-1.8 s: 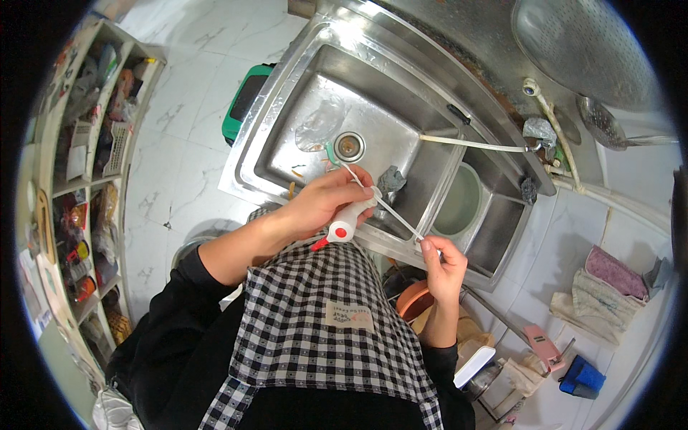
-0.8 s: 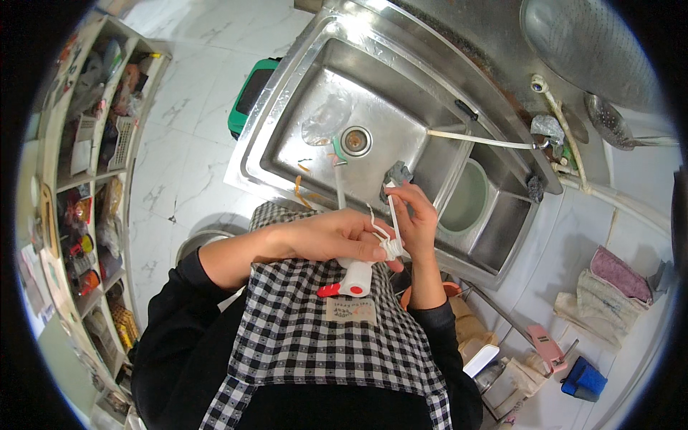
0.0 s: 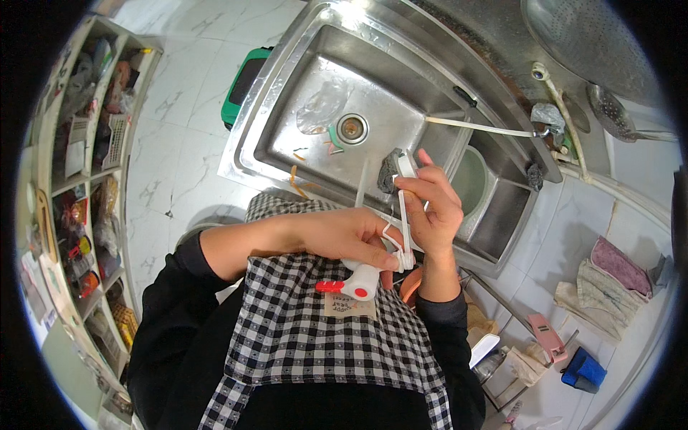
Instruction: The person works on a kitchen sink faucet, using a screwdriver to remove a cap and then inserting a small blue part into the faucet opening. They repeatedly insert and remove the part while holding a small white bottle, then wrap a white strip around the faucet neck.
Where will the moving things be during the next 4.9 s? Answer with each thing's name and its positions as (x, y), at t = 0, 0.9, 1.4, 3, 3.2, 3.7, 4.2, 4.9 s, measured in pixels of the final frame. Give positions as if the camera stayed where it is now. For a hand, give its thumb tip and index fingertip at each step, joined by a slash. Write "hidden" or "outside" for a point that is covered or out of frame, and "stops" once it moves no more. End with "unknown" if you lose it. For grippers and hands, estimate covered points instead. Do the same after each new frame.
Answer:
white plastic pump head with red nozzle: (365, 278) (375, 205) (362, 176) (375, 267) (379, 283) (382, 291) (403, 246) (390, 187)
roll of white sealing tape: (405, 168) (488, 241) (488, 262) (433, 119) (420, 116) (453, 100) (561, 161) (561, 325)
left hand: (395, 267)/(404, 265) (386, 185)/(382, 183) (371, 144)/(375, 147) (420, 248)/(423, 256) (425, 270)/(430, 267) (423, 280)/(419, 279) (424, 227)/(415, 222) (401, 166)/(401, 165)
right hand: (396, 189)/(398, 179) (511, 285)/(499, 282) (494, 278)/(486, 281) (430, 130)/(429, 124) (422, 127)/(420, 122) (455, 124)/(450, 114) (544, 232)/(589, 188) (565, 359)/(575, 347)

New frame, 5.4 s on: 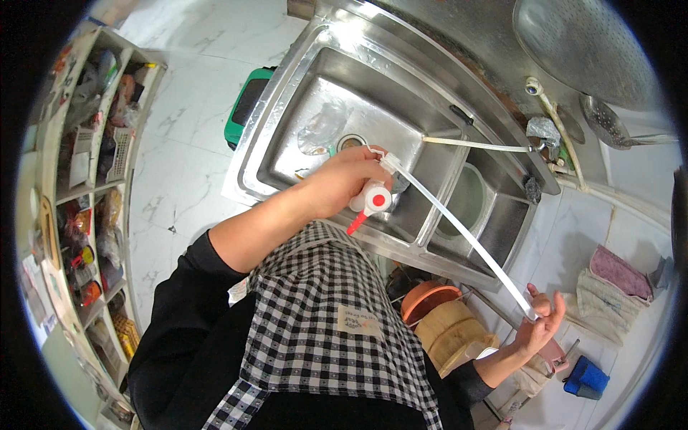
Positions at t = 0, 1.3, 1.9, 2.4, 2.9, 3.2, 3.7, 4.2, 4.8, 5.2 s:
white plastic pump head with red nozzle: (375, 195) (373, 283) (386, 317) (397, 305) (398, 239) (390, 222) (355, 177) (321, 154) (306, 154) (333, 206)
roll of white sealing tape: (530, 310) (409, 164) (423, 133) (576, 85) (627, 275) (615, 351) (550, 329) (513, 280) (479, 256) (459, 231)
left hand: (391, 168)/(392, 175) (411, 267)/(421, 271) (421, 308)/(428, 306) (422, 294)/(422, 290) (414, 225)/(408, 222) (399, 202)/(400, 201) (378, 150)/(383, 159) (350, 118)/(364, 145) (339, 118)/(355, 128) (364, 173)/(378, 169)
right hand: (538, 320)/(550, 298) (408, 158)/(410, 155) (424, 128)/(424, 123) (642, 112)/(618, 55) unknown

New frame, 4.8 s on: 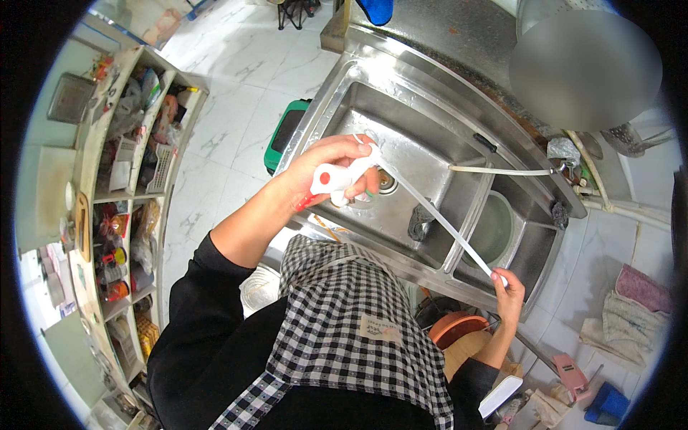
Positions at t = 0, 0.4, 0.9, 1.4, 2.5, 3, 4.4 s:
white plastic pump head with red nozzle: (335, 176) (357, 223) (384, 319) (394, 352) (416, 247) (379, 189) (373, 205)
roll of white sealing tape: (502, 281) (484, 258) (442, 209) (446, 149) hidden (578, 347) (469, 251)
left hand: (363, 145)/(378, 154) (385, 193)/(398, 190) (428, 301)/(431, 300) (433, 345)/(434, 342) (434, 230)/(433, 224) (401, 161)/(406, 173) (412, 171)/(420, 187)
right hand: (494, 276)/(495, 272) (482, 253)/(483, 254) (442, 202)/(444, 202) (443, 143)/(446, 143) (642, 340)/(653, 331) (562, 333)/(565, 334) (455, 251)/(460, 244)

